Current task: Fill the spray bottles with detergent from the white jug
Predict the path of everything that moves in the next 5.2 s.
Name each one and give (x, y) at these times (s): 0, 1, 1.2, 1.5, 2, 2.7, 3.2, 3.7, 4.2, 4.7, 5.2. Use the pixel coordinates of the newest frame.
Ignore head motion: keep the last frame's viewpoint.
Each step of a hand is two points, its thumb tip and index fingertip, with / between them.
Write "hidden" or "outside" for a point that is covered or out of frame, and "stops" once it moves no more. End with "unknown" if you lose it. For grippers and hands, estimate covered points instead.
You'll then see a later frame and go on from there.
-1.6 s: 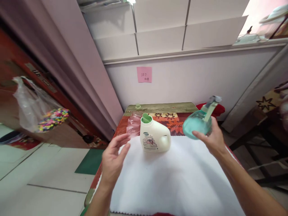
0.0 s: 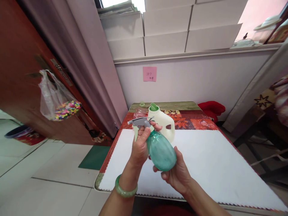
translucent green spray bottle: (161, 151) (177, 111) (173, 109) (171, 107) (168, 103) (162, 97) (157, 95) (154, 94) (156, 94) (162, 94) (168, 97)
grey and pale green trigger spray head with tube: (141, 123) (134, 142) (133, 142) (135, 142) (134, 142) (135, 142) stops
left hand: (149, 127)/(153, 124) (137, 143)/(139, 141) (137, 144)/(138, 141) (137, 144)/(139, 142) (138, 144)/(140, 142) stops
right hand: (173, 144)/(156, 149) (176, 122)/(184, 105) (173, 119)/(179, 103) (173, 116)/(175, 99) (174, 110)/(170, 94) (168, 101)/(158, 87) (163, 99)/(152, 86) (159, 99)/(148, 86) (160, 98)/(150, 86) (168, 97)/(159, 83) (174, 100)/(169, 86)

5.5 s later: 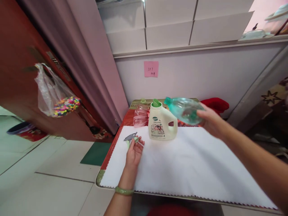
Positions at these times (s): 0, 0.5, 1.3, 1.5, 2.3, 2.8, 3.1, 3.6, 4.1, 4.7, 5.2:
translucent green spray bottle: (184, 110) (176, 155) (171, 151) (172, 153) (164, 154) (165, 158) (161, 154) (145, 154) (130, 136) (131, 128) (131, 125)
grey and pale green trigger spray head with tube: (131, 138) (119, 130) (143, 133) (142, 134) (137, 132) (140, 132) (137, 132) (134, 134) (142, 129) (144, 129) (144, 126)
left hand: (134, 137)/(136, 136) (124, 128)/(128, 126) (149, 134)/(152, 133) (150, 134)/(151, 132) (148, 136)/(150, 135) (149, 136)/(150, 133) (147, 136)/(149, 133) (148, 158)/(141, 147) (131, 143)/(127, 132) (131, 134)/(133, 124) (132, 130)/(131, 121)
right hand: (193, 111)/(185, 105) (179, 167)/(182, 147) (170, 165)/(180, 144) (168, 166)/(183, 147) (175, 167)/(176, 143) (177, 150)/(158, 160) (161, 172)/(168, 148) (157, 159)/(153, 155) (164, 159)/(163, 155) stops

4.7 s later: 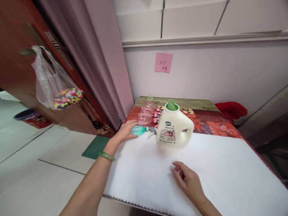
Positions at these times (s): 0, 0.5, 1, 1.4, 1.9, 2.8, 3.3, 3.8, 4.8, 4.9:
translucent green spray bottle: (138, 130) (138, 126) (141, 123) (146, 120) stops
grey and pale green trigger spray head with tube: (152, 130) (151, 127) (154, 125) (157, 123) hidden hidden hidden (161, 121) stops
white detergent jug with green spout: (173, 127) (173, 127) (173, 127) (173, 127) (173, 127) (172, 126) (161, 136) (136, 132) (129, 128) (129, 128)
left hand: (138, 136)/(140, 124) (138, 131)/(138, 120) (143, 128)/(138, 112) (147, 124)/(144, 113) (152, 125)/(142, 110) (189, 160)/(183, 149) (162, 149)/(155, 144) (127, 134)/(123, 132) (166, 162)/(163, 147) (169, 166)/(164, 149)
right hand: (175, 171)/(174, 166) (174, 171)/(174, 166) (174, 170)/(173, 166) (174, 170)/(173, 165) (175, 170)/(174, 165) (189, 134)/(187, 131) (155, 176)/(155, 168) (205, 163)/(201, 157) (230, 154)/(240, 146) (231, 154)/(241, 146)

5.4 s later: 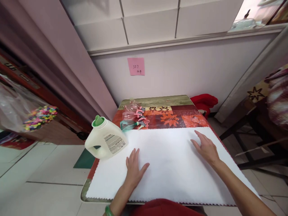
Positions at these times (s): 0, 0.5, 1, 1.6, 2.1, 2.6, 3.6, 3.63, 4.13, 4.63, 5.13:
translucent green spray bottle: (127, 125) (127, 125) (127, 125) (127, 125) (127, 125) (127, 125) (127, 125) (127, 125) (128, 126) (147, 132) (148, 142)
grey and pale green trigger spray head with tube: (142, 124) (142, 124) (142, 124) (142, 124) (142, 124) (142, 124) (142, 124) (141, 124) (142, 124) (163, 120) (153, 127)
right hand: (192, 140)/(194, 131) (167, 128)/(158, 124) (160, 131)/(154, 128) (158, 127)/(159, 141) (166, 116)/(161, 135) (164, 116)/(160, 134) (140, 126)/(145, 125) (140, 126)/(145, 125) (140, 125)/(144, 124) (160, 123)/(161, 121) (156, 131)/(157, 126)

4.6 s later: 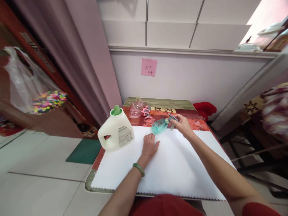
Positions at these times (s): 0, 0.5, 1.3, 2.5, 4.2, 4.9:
translucent green spray bottle: (159, 127) (160, 137) (160, 137) (164, 139) (161, 137) (163, 135)
grey and pale green trigger spray head with tube: (172, 119) (163, 124) hidden (172, 127) (161, 127) (187, 106)
left hand: (158, 141)/(157, 137) (166, 142)/(156, 129) (166, 141)/(157, 129) stops
right hand: (170, 121)/(171, 119) (168, 127)/(169, 123) unknown

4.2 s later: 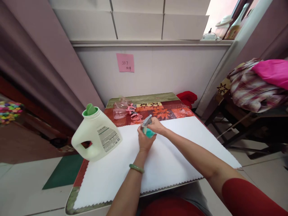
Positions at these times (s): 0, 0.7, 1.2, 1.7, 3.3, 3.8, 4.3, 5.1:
translucent green spray bottle: (149, 131) (150, 129) (150, 129) (151, 128) (151, 123) stops
grey and pale green trigger spray head with tube: (147, 121) (167, 93) (180, 113) hidden (179, 123) stops
white detergent jug with green spout: (96, 135) (96, 135) (96, 135) (96, 135) (96, 135) hidden hidden (118, 142)
left hand: (154, 133)/(144, 125) (154, 135)/(145, 125) (154, 133)/(145, 124) (155, 133)/(145, 124) (85, 145)/(55, 152) unknown
right hand: (145, 126)/(143, 125) (159, 94)/(161, 98) (180, 116)/(181, 115) unknown

